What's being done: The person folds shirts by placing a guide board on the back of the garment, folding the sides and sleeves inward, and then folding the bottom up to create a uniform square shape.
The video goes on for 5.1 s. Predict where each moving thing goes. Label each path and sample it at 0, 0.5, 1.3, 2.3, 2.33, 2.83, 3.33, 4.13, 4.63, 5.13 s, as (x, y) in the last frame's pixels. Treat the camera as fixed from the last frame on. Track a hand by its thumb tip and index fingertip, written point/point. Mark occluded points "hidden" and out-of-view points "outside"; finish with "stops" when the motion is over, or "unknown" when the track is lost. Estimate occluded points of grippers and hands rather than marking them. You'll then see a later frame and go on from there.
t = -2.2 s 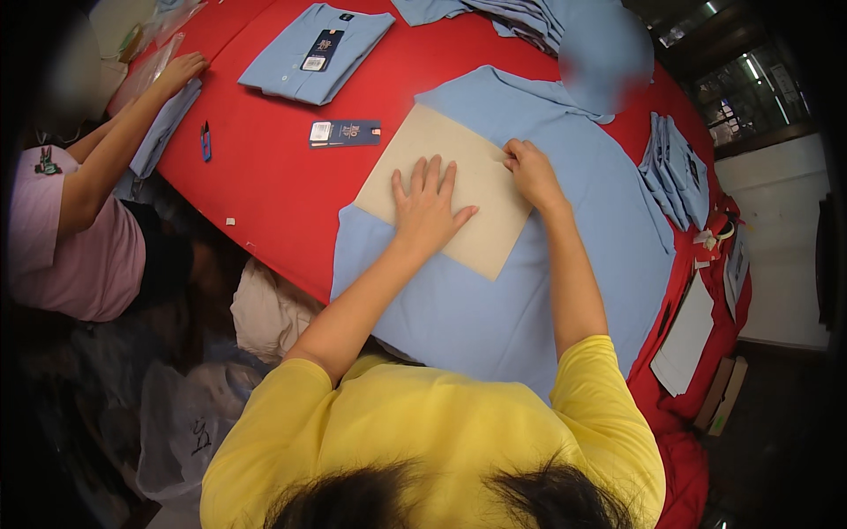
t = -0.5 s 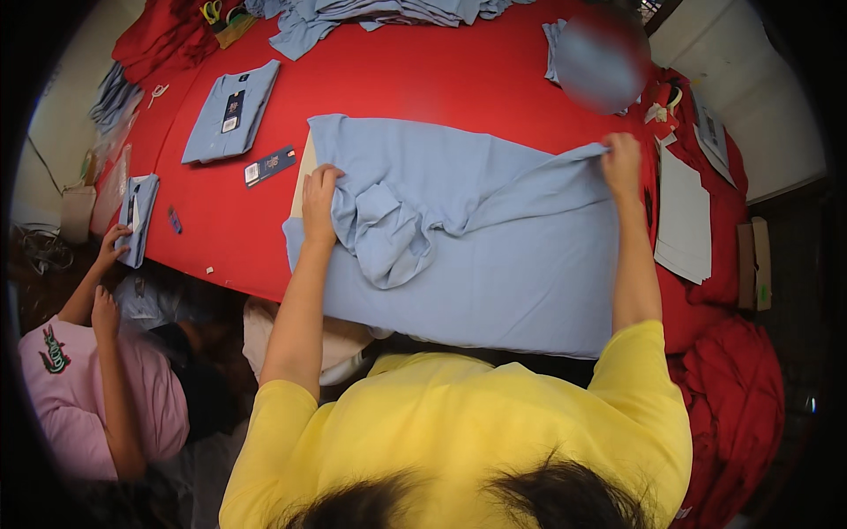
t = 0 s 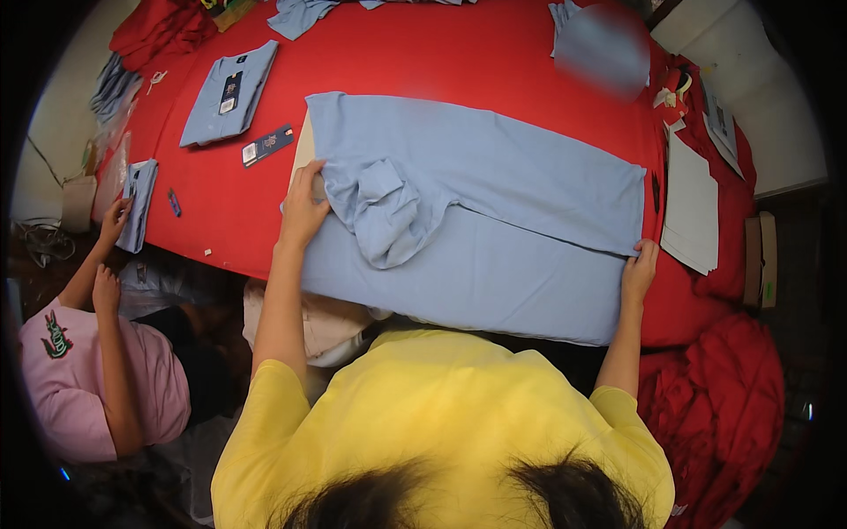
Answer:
light blue long-sleeve shirt with hang tag: (470, 222) (473, 214) (460, 209) (465, 219) (469, 220) (470, 224) (452, 229) (465, 231) (470, 222) (479, 227)
left hand: (329, 192)/(325, 176) (299, 140)/(309, 123) (311, 98)/(305, 97) (315, 197)/(322, 161) (317, 196)/(325, 160) (315, 194)/(334, 174) (326, 192)/(343, 173) (329, 196)/(340, 169) (331, 194)/(335, 157) (330, 191)/(328, 161)
right hand: (636, 257)/(640, 248) (638, 183)/(647, 182) (624, 163)/(630, 154) (577, 191)/(598, 176) (592, 202)/(612, 186) (440, 232)/(447, 204) (373, 357)/(360, 351) (496, 201)/(486, 176) (526, 178)/(529, 151) (610, 212)/(632, 204)

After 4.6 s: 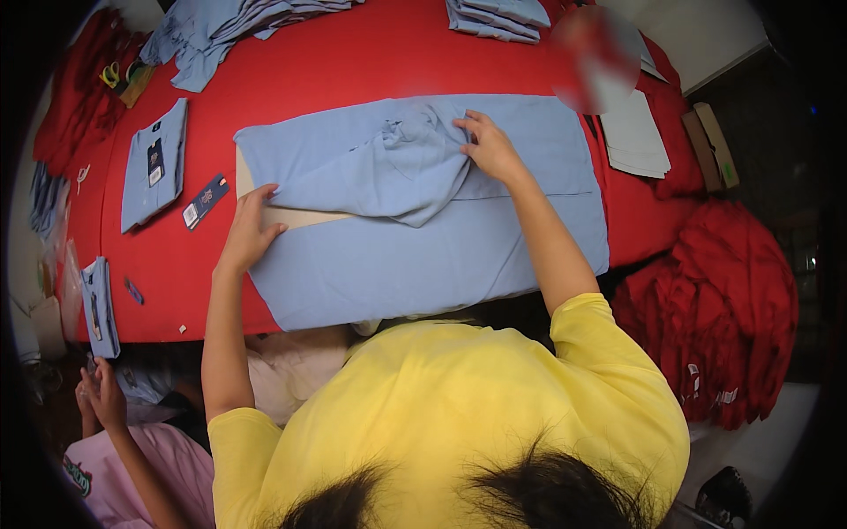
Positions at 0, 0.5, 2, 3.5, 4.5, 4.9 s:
light blue long-sleeve shirt with hang tag: (423, 205) (432, 207) (388, 149) (399, 143) (417, 154) (400, 149)
left hand: (281, 227)/(273, 189) (279, 225)/(268, 196) (258, 186)/(248, 179) (269, 156)/(257, 147) (247, 156)/(239, 157) (267, 147)/(260, 147)
right hand: (462, 148)/(457, 122) (552, 153)/(570, 140) (334, 192)/(322, 168) (363, 194)/(350, 172) (545, 117)/(555, 105) (540, 126)/(553, 108)

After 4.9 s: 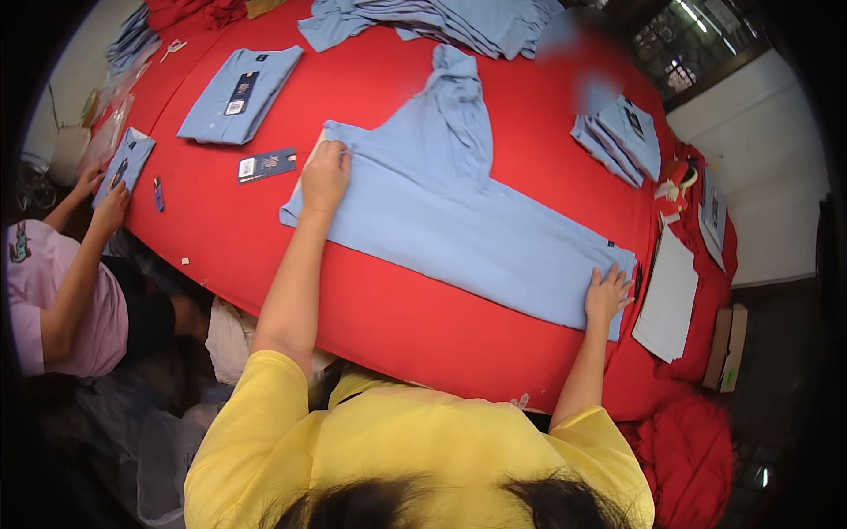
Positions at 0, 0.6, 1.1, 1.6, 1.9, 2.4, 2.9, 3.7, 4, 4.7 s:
light blue long-sleeve shirt with hang tag: (466, 225) (450, 201) (443, 198) (440, 200) (441, 196) (468, 230) (449, 219) (436, 203) (435, 202) (438, 209)
black thread snips: (637, 280) (637, 280) (637, 280) (637, 280) (637, 280) (637, 280) (646, 260) (339, 119) (340, 119) (384, 120)
left hand: (351, 150)/(345, 146) (354, 156)/(343, 146) (352, 157)/(343, 149) (352, 154)/(342, 143) (330, 134)/(320, 123) (318, 122)/(318, 120) (326, 113)/(326, 118) (331, 110)/(331, 116) (334, 109)/(333, 116) (316, 116)/(316, 122)
right hand: (595, 266)/(615, 255) (341, 121)/(345, 122) (333, 131)/(337, 129) (339, 116)/(348, 117) (334, 120)/(342, 124) (499, 137)/(499, 129) (648, 265)/(648, 266) (344, 126)/(354, 121) (345, 126)/(355, 122) (393, 130)/(397, 116)

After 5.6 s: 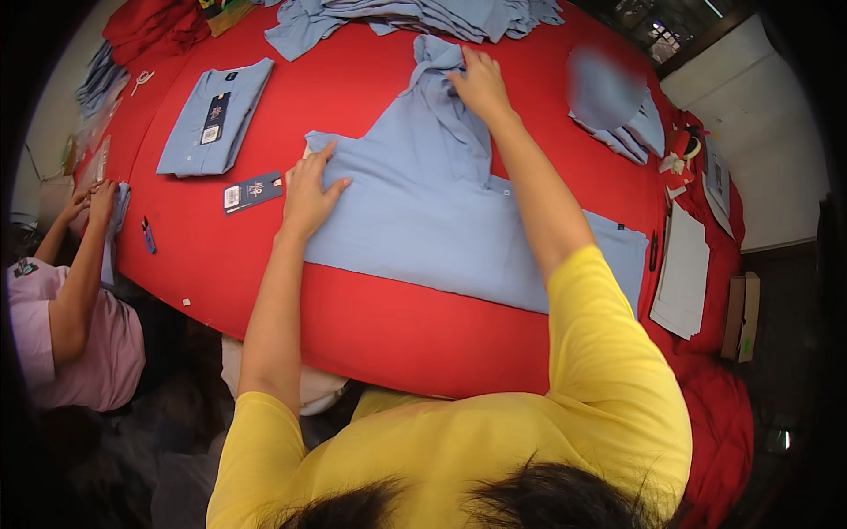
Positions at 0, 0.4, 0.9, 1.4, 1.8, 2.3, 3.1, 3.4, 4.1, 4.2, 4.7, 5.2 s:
light blue long-sleeve shirt with hang tag: (470, 231) (461, 240) (485, 237) (489, 240) (492, 238) (490, 240) (500, 241) (511, 242) (477, 235) (467, 233) stops
left hand: (346, 181)/(334, 146) (343, 180)/(330, 148) (323, 186)/(329, 185) (315, 187)/(324, 185) (313, 184)/(321, 183) (393, 196)/(400, 182) (413, 202)/(416, 177) (486, 235)/(499, 214) (513, 214)/(517, 197) (509, 213)/(510, 195) (534, 235)/(546, 228) (576, 229)/(585, 224)
right hand: (454, 74)/(468, 55) (451, 50)/(443, 26) (560, 262)/(553, 252) (498, 279)/(508, 255) (539, 265)/(539, 237) (518, 274)/(522, 268) (541, 251)/(552, 233) (583, 277)/(600, 263) (559, 260)/(576, 240) (500, 277)/(518, 249) (583, 253)/(580, 243) (582, 258)/(588, 259)

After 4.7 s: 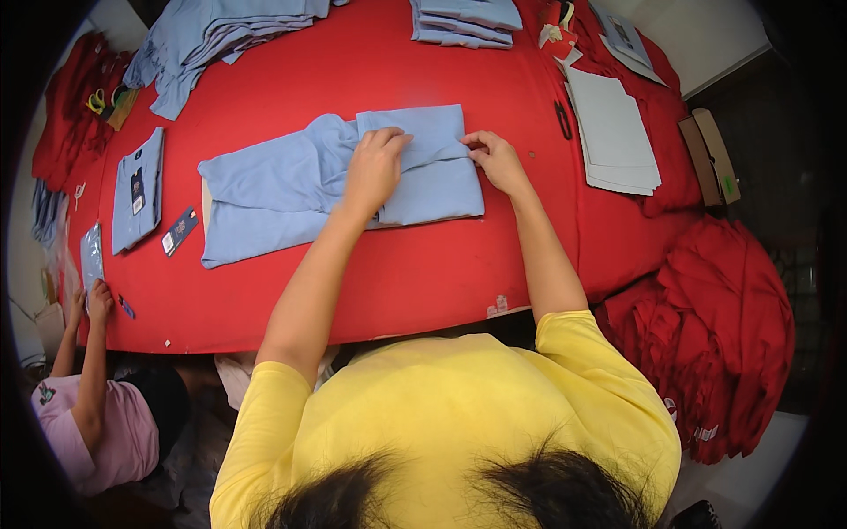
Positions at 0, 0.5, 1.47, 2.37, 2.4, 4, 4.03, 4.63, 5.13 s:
light blue long-sleeve shirt with hang tag: (344, 179) (347, 179) (340, 180) (265, 195) (266, 196) (382, 183) (380, 186) (371, 165) (374, 184)
left hand: (401, 153)/(410, 142) (450, 131)/(459, 123) (457, 129)/(454, 117) (208, 196)/(196, 195) (207, 197)/(196, 197) (332, 222)/(327, 227) (333, 226)/(330, 232) (274, 92)/(291, 94) (343, 242)/(330, 250)
right hand: (473, 150)/(467, 143) (469, 154)/(475, 152) (456, 174)/(455, 166) (322, 174)/(322, 166) (320, 175)/(321, 167) (448, 224)/(451, 222) (444, 226)/(446, 225) (439, 84)/(427, 83) (430, 226)/(444, 228)

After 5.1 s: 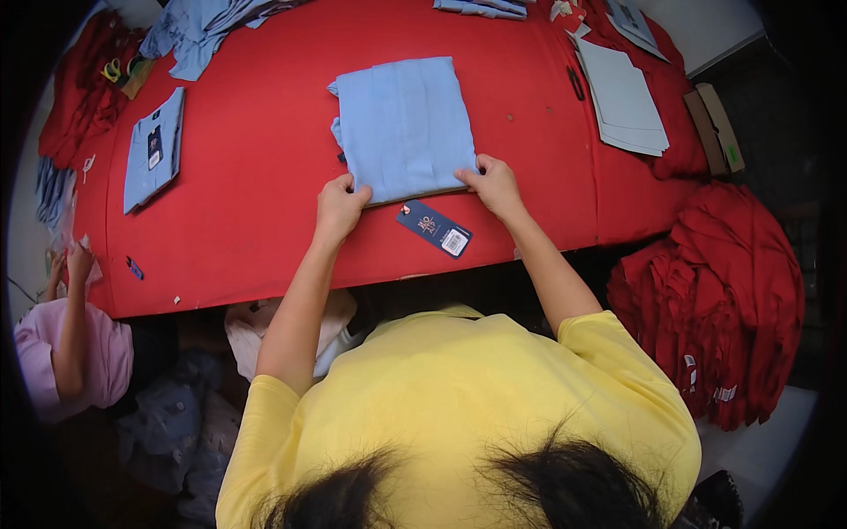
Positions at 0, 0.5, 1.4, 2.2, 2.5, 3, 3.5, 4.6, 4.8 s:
light blue long-sleeve shirt with hang tag: (404, 130) (408, 128) (409, 128) (405, 132) (412, 129) (426, 76) (408, 163) (400, 161) (404, 156)
left hand: (371, 184)/(358, 194) (367, 119)/(354, 118) (370, 158)/(353, 127) (355, 179)/(336, 164) (372, 171)/(353, 159) (319, 43)/(327, 15) (348, 99)/(349, 96) (355, 92)/(346, 89) (346, 90)/(345, 93)
right hand: (457, 171)/(469, 176) (454, 100)/(443, 113) (460, 156)/(468, 107) (395, 113)/(402, 79) (466, 197)/(458, 172) (528, 55)/(514, 37) (446, 84)/(441, 84) (439, 86)/(441, 86) (437, 83)/(441, 80)

